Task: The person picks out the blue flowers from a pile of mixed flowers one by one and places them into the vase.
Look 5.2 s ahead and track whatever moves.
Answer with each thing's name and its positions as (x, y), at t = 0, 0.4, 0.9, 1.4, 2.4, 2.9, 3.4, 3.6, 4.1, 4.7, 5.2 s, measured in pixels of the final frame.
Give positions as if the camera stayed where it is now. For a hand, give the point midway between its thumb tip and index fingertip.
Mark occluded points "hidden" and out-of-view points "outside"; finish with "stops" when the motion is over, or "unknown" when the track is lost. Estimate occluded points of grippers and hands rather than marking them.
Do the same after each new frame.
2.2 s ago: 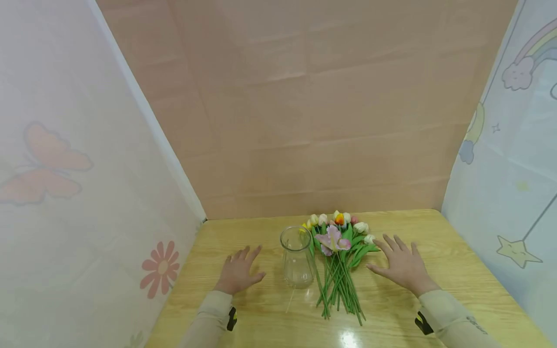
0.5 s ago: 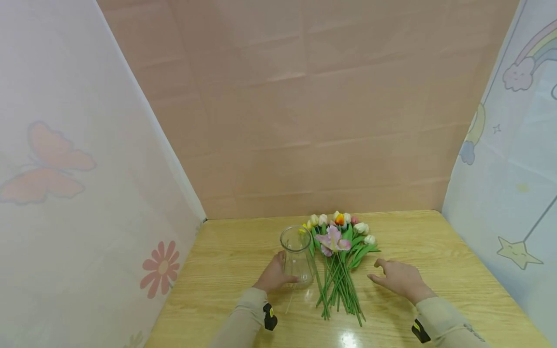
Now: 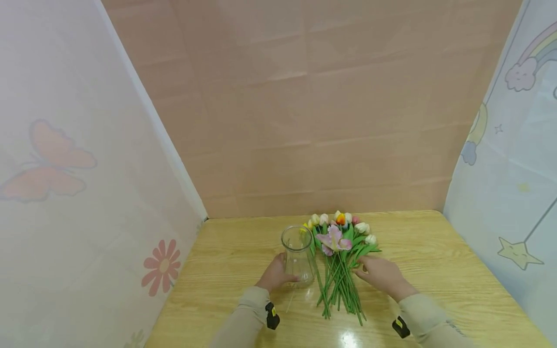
pink-purple lily: (336, 245) (336, 245) (340, 243) (357, 224) (400, 237) (396, 243) stops
orange-red tulip: (342, 230) (342, 230) (342, 230) (342, 230) (342, 230) (342, 230) (342, 230) (342, 230) (342, 230) (349, 240) (348, 236)
right hand: (361, 273) (352, 274) (355, 279) (371, 257) (419, 265) (420, 272) (405, 260) (371, 259) (352, 275) (350, 267) (352, 259)

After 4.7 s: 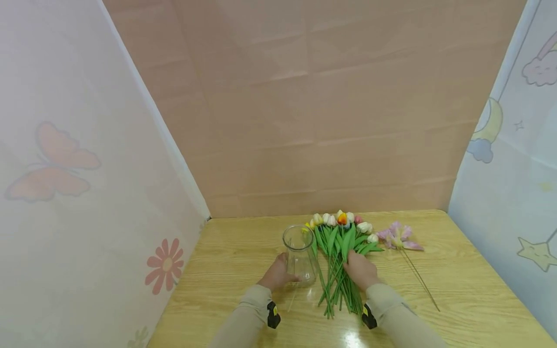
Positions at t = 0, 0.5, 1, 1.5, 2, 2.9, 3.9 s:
orange-red tulip: (346, 245) (345, 240) (354, 218) (387, 224) (405, 247) stops
right hand: (352, 268) (353, 259) (380, 239) (416, 242) (430, 260) (420, 258) (327, 277)

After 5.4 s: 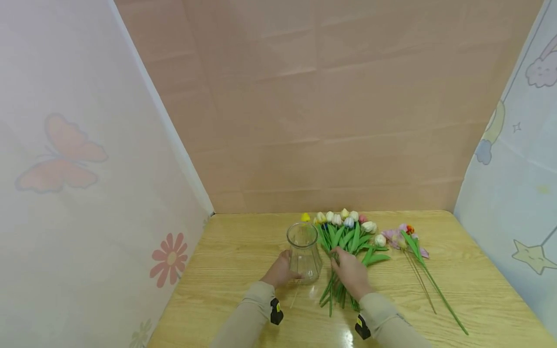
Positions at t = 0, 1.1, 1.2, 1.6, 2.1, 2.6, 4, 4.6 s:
yellow tulip: (323, 241) (389, 220) (396, 222) (406, 234) (407, 241) stops
right hand: (336, 259) (402, 244) (409, 247) (420, 258) (428, 268) (422, 262) (337, 263) (337, 268)

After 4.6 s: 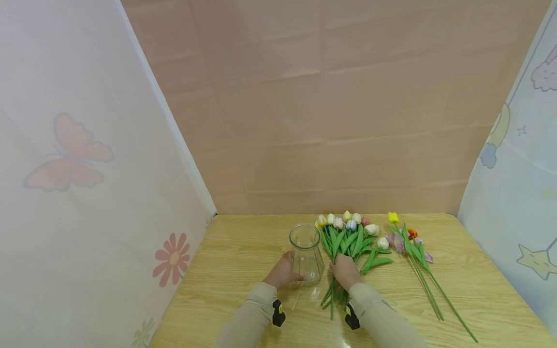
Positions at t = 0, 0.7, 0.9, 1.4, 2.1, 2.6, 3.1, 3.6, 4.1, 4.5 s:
pale pink tulip: (336, 245) (350, 222) (361, 213) (401, 210) (419, 244) (418, 248) (425, 239) (437, 250) stops
right hand: (338, 270) (359, 245) (374, 236) (414, 230) (435, 259) (431, 263) (423, 251) (412, 253) (379, 273) (369, 279)

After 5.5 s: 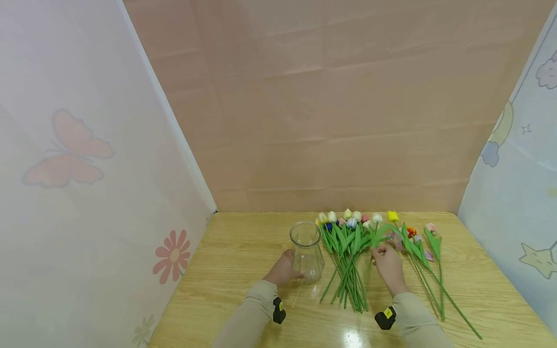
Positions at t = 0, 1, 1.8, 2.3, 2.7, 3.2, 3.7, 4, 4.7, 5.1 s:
white tulip: (375, 241) (398, 242) (396, 251) stops
pale blue tulip: (350, 244) (350, 244) (350, 244) (350, 244) (350, 244) (350, 244) (349, 242) (346, 237) (371, 211) (394, 223)
right hand: (380, 253) (414, 259) (412, 270) (394, 257) (357, 255) (345, 262) (345, 263) (347, 255) (383, 232) (408, 240)

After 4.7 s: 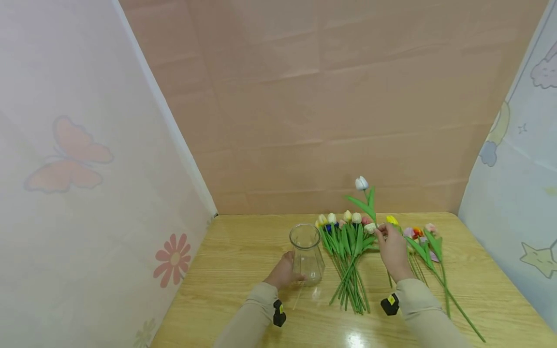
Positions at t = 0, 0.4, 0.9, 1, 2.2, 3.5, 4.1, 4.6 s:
pale blue tulip: (371, 212) (393, 223) (410, 242) stops
white tulip: (359, 239) (359, 239) (359, 239) (359, 239) (359, 239) (369, 219) (405, 212) (423, 243)
right hand: (383, 233) (408, 241) (425, 258) (427, 260) (368, 258) (377, 238) (420, 232) (439, 260)

